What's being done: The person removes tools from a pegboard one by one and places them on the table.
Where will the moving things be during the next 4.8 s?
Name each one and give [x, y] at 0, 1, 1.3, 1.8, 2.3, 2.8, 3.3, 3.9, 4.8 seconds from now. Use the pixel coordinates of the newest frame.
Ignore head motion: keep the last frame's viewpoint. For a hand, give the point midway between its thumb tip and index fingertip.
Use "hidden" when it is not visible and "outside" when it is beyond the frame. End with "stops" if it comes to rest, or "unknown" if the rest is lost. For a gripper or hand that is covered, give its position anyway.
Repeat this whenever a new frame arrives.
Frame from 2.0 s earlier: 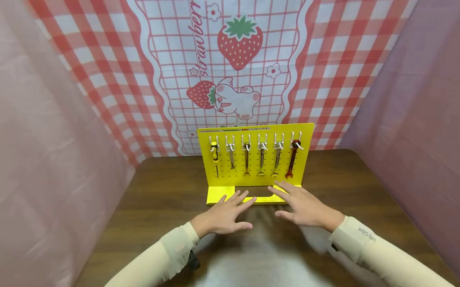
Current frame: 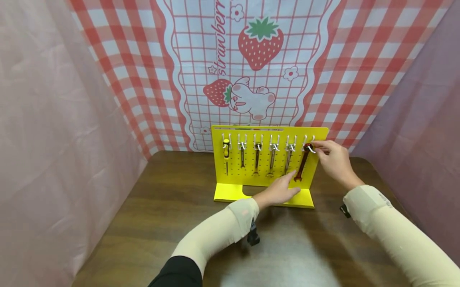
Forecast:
red combination wrench: [303, 163] [305, 165] [306, 166] [307, 168] [307, 171] [307, 172] [309, 175] [312, 178] [312, 196]
left hand: [303, 178] [306, 176] [307, 178] [308, 186] [307, 192] [308, 195] [308, 197] [313, 202] [315, 223]
right hand: [317, 145] [315, 146] [314, 146] [316, 147] [315, 148] [316, 149] [317, 149] [320, 149] [317, 165]

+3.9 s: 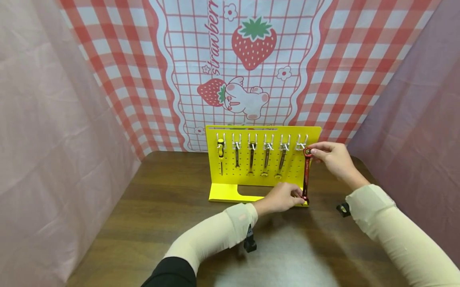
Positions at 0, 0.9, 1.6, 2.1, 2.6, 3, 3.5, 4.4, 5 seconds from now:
red combination wrench: [306, 176] [306, 195] [304, 220] [303, 227] [301, 233] [301, 235] [300, 239] stops
left hand: [307, 200] [309, 221] [308, 248] [307, 254] [305, 260] [304, 261] [304, 263] [305, 257] [292, 198]
right hand: [314, 148] [311, 164] [302, 189] [303, 197] [302, 204] [301, 207] [300, 211] [300, 204] [298, 164]

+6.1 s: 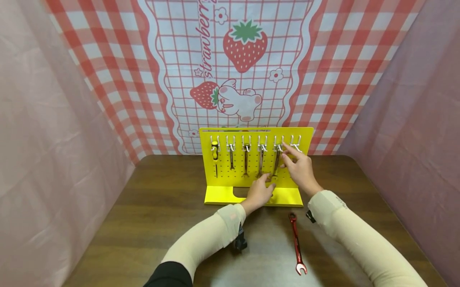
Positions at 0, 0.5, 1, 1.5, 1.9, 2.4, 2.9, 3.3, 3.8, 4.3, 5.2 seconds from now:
silver combination wrench: [277, 162] [277, 162] [277, 163] [278, 166] [279, 167] [279, 170] [280, 172] [281, 174] [284, 177] [287, 190] [284, 223]
left hand: [277, 178] [279, 178] [277, 178] [280, 181] [281, 184] [283, 188] [283, 190] [285, 193] [288, 198] [292, 213] [289, 248]
right hand: [285, 148] [282, 147] [284, 147] [284, 148] [284, 148] [285, 149] [286, 150] [286, 151] [289, 153] [291, 164] [286, 196]

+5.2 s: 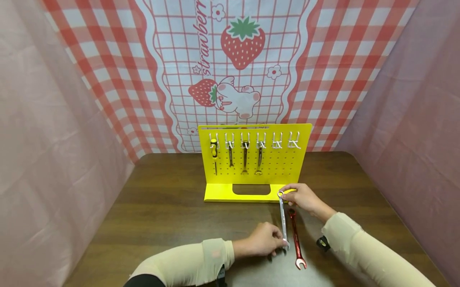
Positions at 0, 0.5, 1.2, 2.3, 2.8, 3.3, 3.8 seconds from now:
silver combination wrench: [283, 219] [283, 227] [282, 229] [283, 233] stops
left hand: [289, 244] [287, 252] [285, 252] [284, 255] [282, 255] [282, 253] [275, 209]
right hand: [285, 193] [284, 200] [283, 202] [285, 208] [286, 209] [285, 208] [280, 179]

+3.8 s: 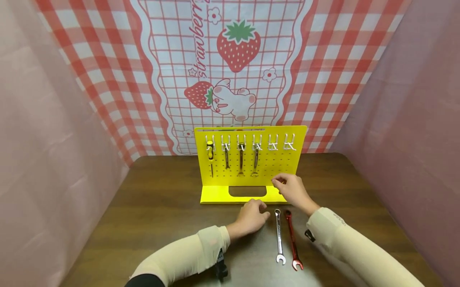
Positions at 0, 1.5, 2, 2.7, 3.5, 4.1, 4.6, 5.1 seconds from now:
silver combination wrench: [256, 160] [256, 160] [255, 164] [258, 167] [263, 175] [263, 178] [264, 187] [266, 210]
left hand: [272, 210] [258, 174] [259, 177] [262, 183] [269, 192] [269, 194] [269, 208] [270, 233]
right hand: [276, 180] [260, 147] [260, 146] [260, 147] [264, 151] [264, 152] [265, 165] [268, 187]

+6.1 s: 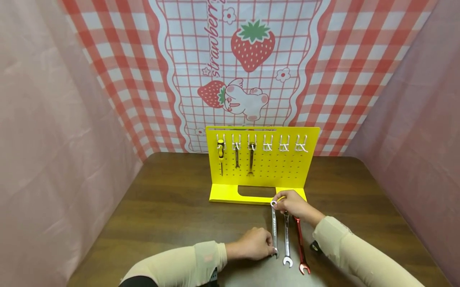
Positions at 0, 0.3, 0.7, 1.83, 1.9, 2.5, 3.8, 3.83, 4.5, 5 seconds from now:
left hand: [276, 251] [277, 252] [278, 254] [277, 253] [277, 252] [259, 188] [254, 169] [254, 170] [254, 176] [258, 179]
right hand: [277, 204] [277, 207] [278, 209] [279, 212] [279, 212] [268, 179] [256, 150] stops

